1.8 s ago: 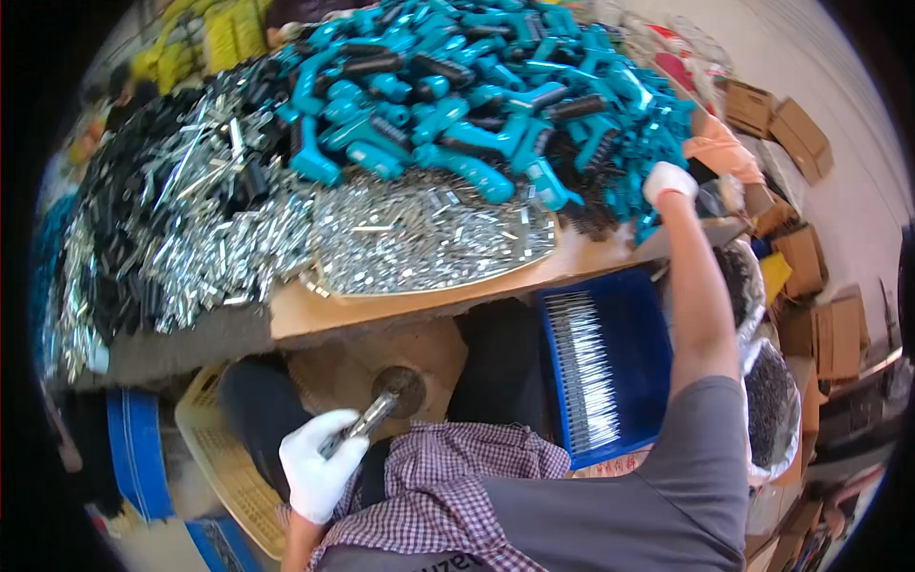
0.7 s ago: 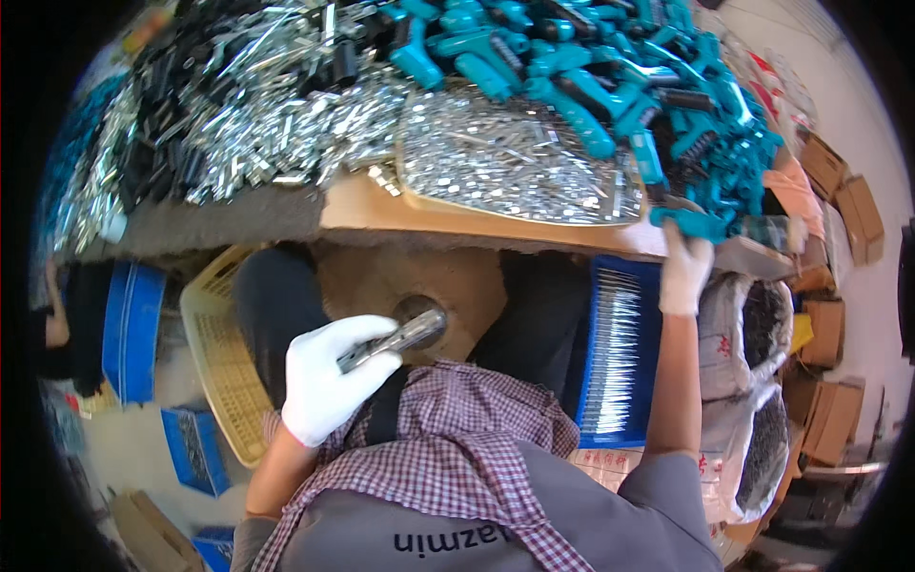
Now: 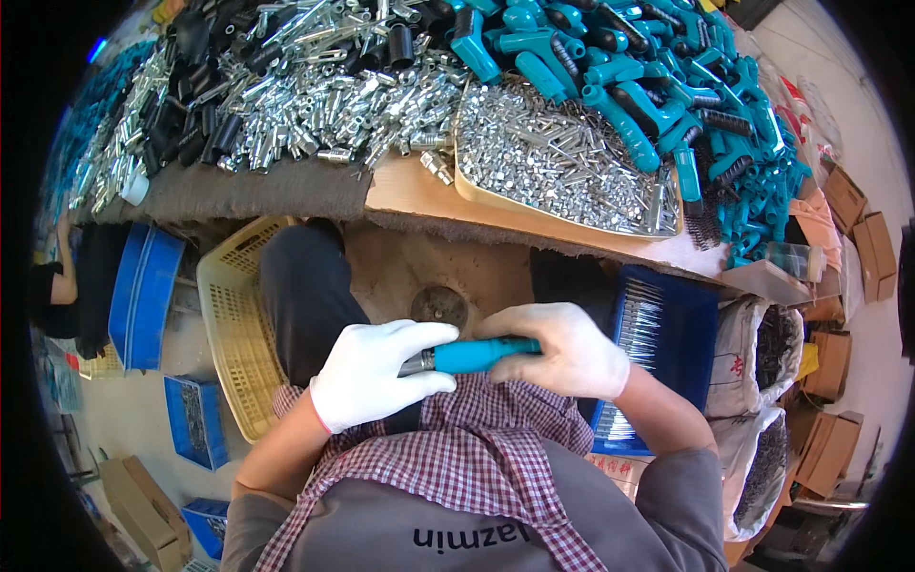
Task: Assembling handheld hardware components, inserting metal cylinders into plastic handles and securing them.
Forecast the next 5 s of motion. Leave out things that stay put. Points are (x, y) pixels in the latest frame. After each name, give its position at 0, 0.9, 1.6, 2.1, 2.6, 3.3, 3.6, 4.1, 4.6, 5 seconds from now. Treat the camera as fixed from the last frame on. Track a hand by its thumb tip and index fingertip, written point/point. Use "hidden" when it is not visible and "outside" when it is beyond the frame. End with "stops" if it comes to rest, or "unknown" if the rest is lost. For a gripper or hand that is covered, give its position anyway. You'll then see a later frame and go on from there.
steel cylinder tube: (420, 363) hidden hidden hidden hidden hidden hidden hidden (397, 353) hidden
teal plastic barrel sleeve: (483, 355) (485, 342) (452, 325) (436, 343) (429, 344) (435, 337) (439, 344) (450, 345) (459, 344) (438, 348)
small metal pin: hidden (593, 129) (533, 140) (457, 333) (452, 337) (458, 329) hidden hidden hidden hidden
left hand: (449, 386)/(447, 335) (471, 382)/(474, 324) (444, 364)/(439, 305) (432, 369)/(437, 321) (439, 367)/(440, 323) (438, 360)/(439, 322) (450, 366)/(440, 337) (460, 372)/(461, 324) (428, 375)/(437, 325) (443, 387)/(452, 321)
right hand: (495, 381)/(485, 335) (592, 134)/(591, 129) (548, 185)/(546, 174) (489, 328)/(485, 324) (470, 337)/(469, 330) (474, 330)/(470, 320) (472, 336)/(468, 316) (475, 361)/(479, 335) (484, 361)/(483, 336) (462, 358)/(471, 338)

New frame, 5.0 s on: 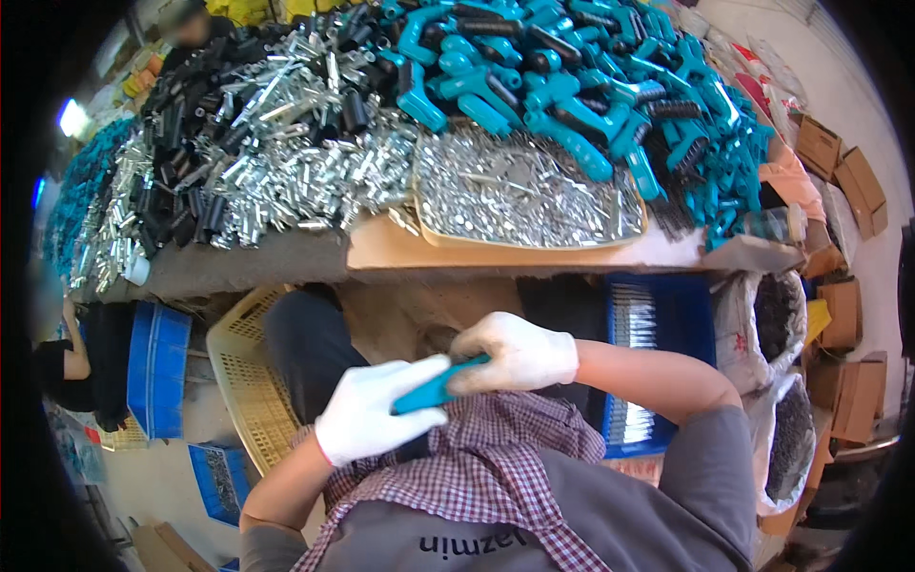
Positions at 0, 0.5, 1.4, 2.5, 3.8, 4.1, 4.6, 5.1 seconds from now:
teal plastic barrel sleeve: (436, 388) (465, 350) (447, 349) (446, 351) (446, 353) (443, 359) (424, 359) (450, 341)
left hand: (445, 422)/(444, 362) (449, 381)/(446, 335) (438, 376)/(429, 334) (444, 374)/(432, 297) (429, 380)/(422, 304) (438, 382)/(436, 305) (433, 379)/(420, 309) (433, 377)/(432, 339)
right hand: (458, 394)/(466, 375) (487, 210)/(484, 195) (500, 193)/(504, 188) (457, 331)/(463, 320) (450, 334)/(448, 327) (442, 338)/(445, 324) (454, 363)/(437, 331) (480, 210)/(483, 202)

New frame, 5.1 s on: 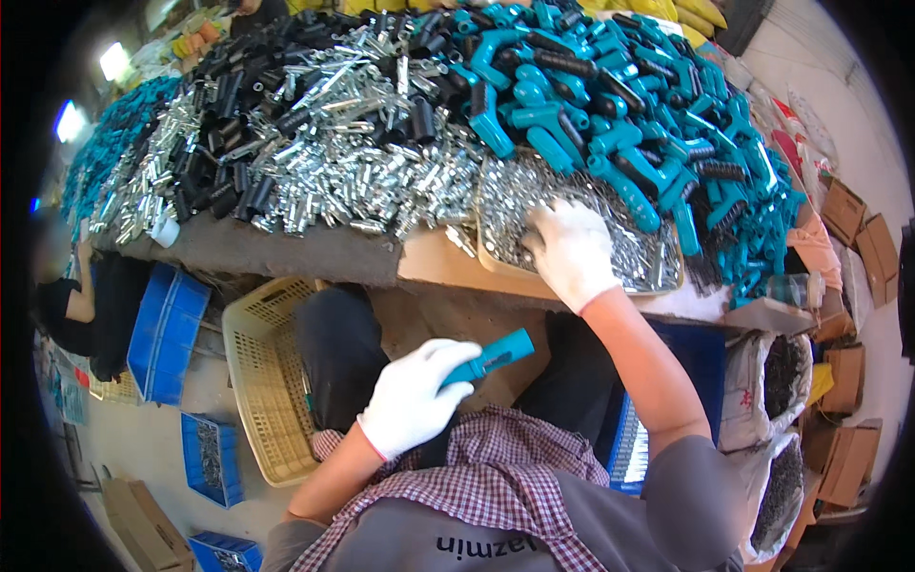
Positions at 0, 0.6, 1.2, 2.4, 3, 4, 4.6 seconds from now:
steel cylinder tube: hidden (426, 384) (346, 374) (317, 345) (409, 399) hidden hidden
teal plastic barrel sleeve: (488, 359) (444, 303) (340, 293) (293, 278) (433, 317) (501, 377) (498, 381)
black plastic grip sleeve: hidden hidden hidden (263, 182) (465, 226) hidden (510, 376)
left hand: (465, 391)/(471, 354) (429, 326)/(440, 299) (326, 320)/(342, 289) (280, 298)/(303, 282) (409, 334)/(431, 308) (525, 383)/(512, 343) (508, 405)/(506, 359)
right hand: (531, 235)/(535, 228) (463, 322)/(460, 310) (362, 296)/(349, 287) (271, 187)/(269, 169) (479, 231)/(473, 189) (529, 366)/(536, 334) (694, 287)/(701, 285)

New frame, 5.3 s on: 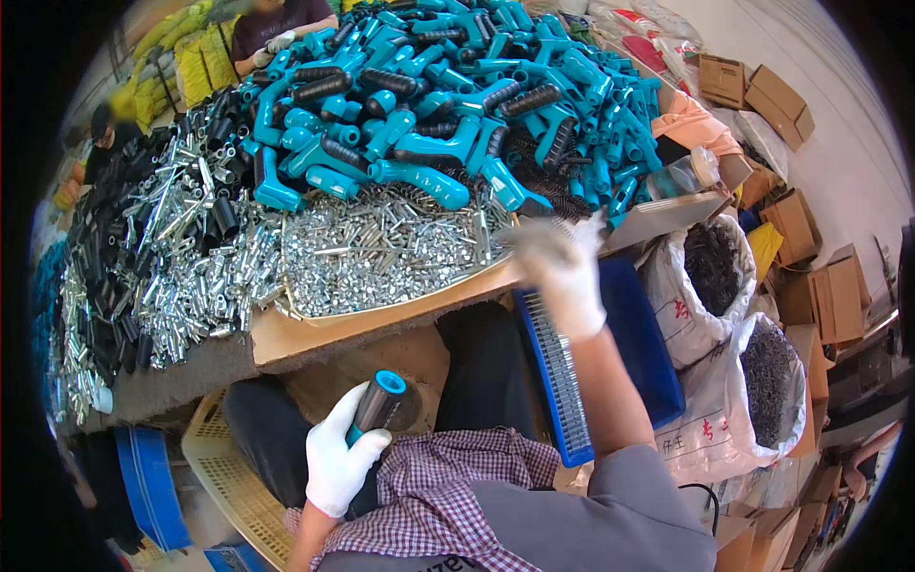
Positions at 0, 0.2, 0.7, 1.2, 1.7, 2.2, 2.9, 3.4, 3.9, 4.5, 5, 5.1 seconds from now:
teal plastic barrel sleeve: (366, 418) (355, 434) (342, 435) (308, 451) (329, 497) (334, 464) (328, 506) (328, 495) (328, 498) (329, 502) (293, 438) (286, 447)
black plastic grip sleeve: (377, 405) (383, 413) (362, 413) (331, 420) (358, 458) (359, 451) (366, 487) (368, 464) (361, 440) (364, 480) (342, 434) (317, 429)
teal pistol-grip handle: (505, 184) (505, 184) (514, 185) (410, 360) (395, 416) (399, 422) (404, 425) (405, 415) (418, 423) (411, 409) (410, 425) (405, 410)
dark coil spring: (512, 237) (476, 279) (379, 390) (353, 382) hidden hidden hidden hidden hidden hidden hidden hidden
left hand: (390, 435)/(367, 393) (400, 448)/(371, 389) (380, 449)/(348, 393) (349, 462)/(311, 406) (342, 487)/(361, 449) (356, 487)/(349, 433) (341, 487)/(386, 483) (352, 491)/(377, 461) (347, 474)/(342, 427) (340, 478)/(379, 483) (321, 474)/(304, 414) (313, 460)/(294, 406)
right hand: (515, 265)/(506, 249) (408, 382)/(400, 372) (532, 210)/(523, 163) (414, 360)/(397, 331) (417, 448)/(378, 445) (413, 446)/(382, 422) (422, 474)/(382, 477) (421, 454)/(383, 455) (423, 440)/(392, 404) (423, 470)/(386, 476) (387, 435)/(370, 425) (375, 402)/(348, 370)

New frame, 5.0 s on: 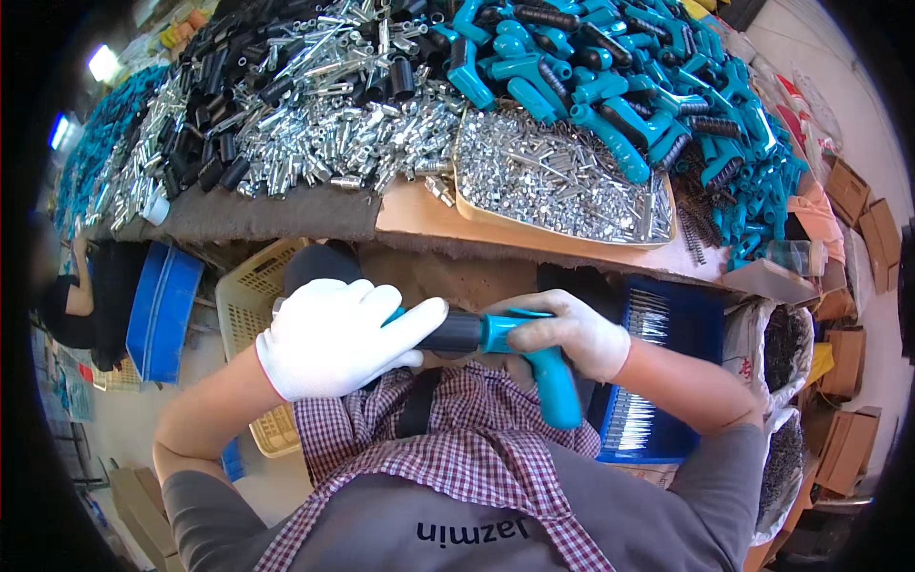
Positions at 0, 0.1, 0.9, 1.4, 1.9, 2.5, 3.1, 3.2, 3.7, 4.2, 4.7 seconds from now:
steel cylinder tube: hidden hidden hidden hidden hidden (409, 254) (417, 281) (414, 285) (414, 304) (450, 322) (449, 326)
teal plastic barrel sleeve: (396, 317) (378, 325) hidden hidden hidden (446, 291) (444, 312) (445, 312) (455, 319) (484, 339) (481, 338)
black plastic grip sleeve: (455, 333) (424, 319) (419, 374) (431, 375) (434, 305) (477, 327) hidden hidden hidden hidden hidden
teal pistol-grip handle: (536, 350) (530, 335) (519, 352) (508, 349) (527, 286) (519, 349) (516, 367) (541, 347) (575, 331) (564, 349) (574, 341)
silver metal nozzle tip: hidden hidden hidden hidden hidden hidden (294, 180) (336, 227) (370, 292) (399, 322) (392, 320)
left hand: (403, 367)/(425, 297) (401, 349)/(411, 286) (399, 366)/(401, 345) (404, 376)/(399, 362) (433, 338)/(426, 316) (360, 217)/(355, 190) (306, 192)/(300, 184) (338, 237)/(338, 222) (372, 305)/(381, 293) (409, 341)/(411, 316) (407, 334)/(409, 315)
right hand: (512, 351)/(480, 337) (535, 311)/(498, 273) (546, 284)/(501, 253) (506, 303)/(494, 297) (627, 324)/(554, 280) (453, 318)/(444, 306) (435, 331)/(421, 287) (437, 331)/(426, 279) (449, 337)/(438, 290) (467, 339)/(460, 326) (458, 339)/(453, 314)

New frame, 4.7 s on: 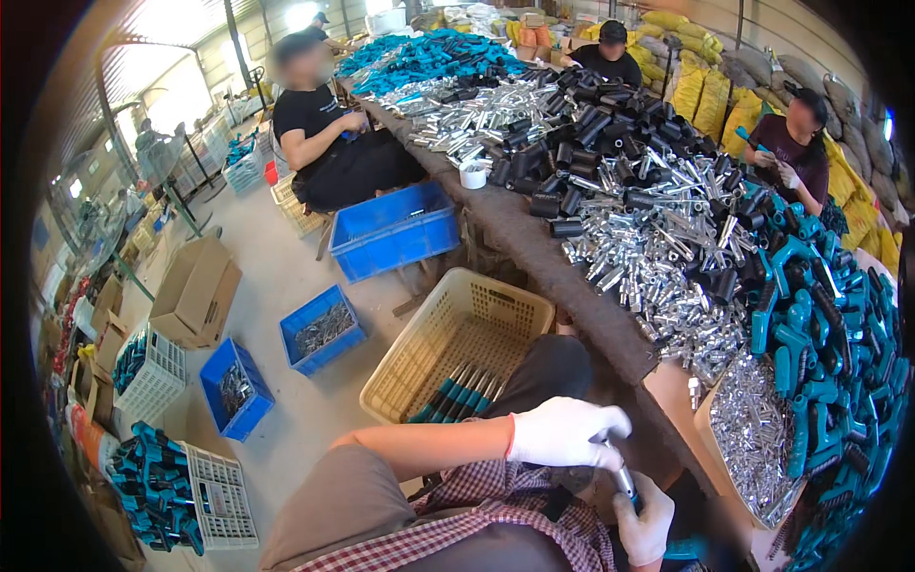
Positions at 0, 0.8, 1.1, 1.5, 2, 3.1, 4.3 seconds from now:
steel cylinder tube: (623, 479) (701, 511) (737, 522) hidden hidden hidden (608, 381)
teal plastic barrel sleeve: (633, 503) (678, 514) (699, 518) hidden hidden hidden (583, 376)
black plastic grip sleeve: hidden hidden (652, 508) hidden hidden hidden (547, 365)
teal pistol-grip handle: (681, 549) (681, 550) (601, 497) (611, 480) (582, 482) hidden (476, 343)
silver metal nozzle tip: (608, 448) (722, 506) (767, 525) hidden hidden hidden (623, 384)
left hand: (609, 466)/(618, 454) (607, 506)/(631, 492) (584, 526)/(652, 473) (586, 491)/(627, 466) (573, 494)/(593, 475) (576, 482)/(571, 473) (453, 377)/(468, 344)
right hand: (622, 493)/(631, 474) (622, 517)/(631, 496) (769, 522)/(755, 515) (627, 453)/(618, 450) (611, 433)/(602, 428) (595, 445)/(594, 442) (640, 487)/(633, 480)

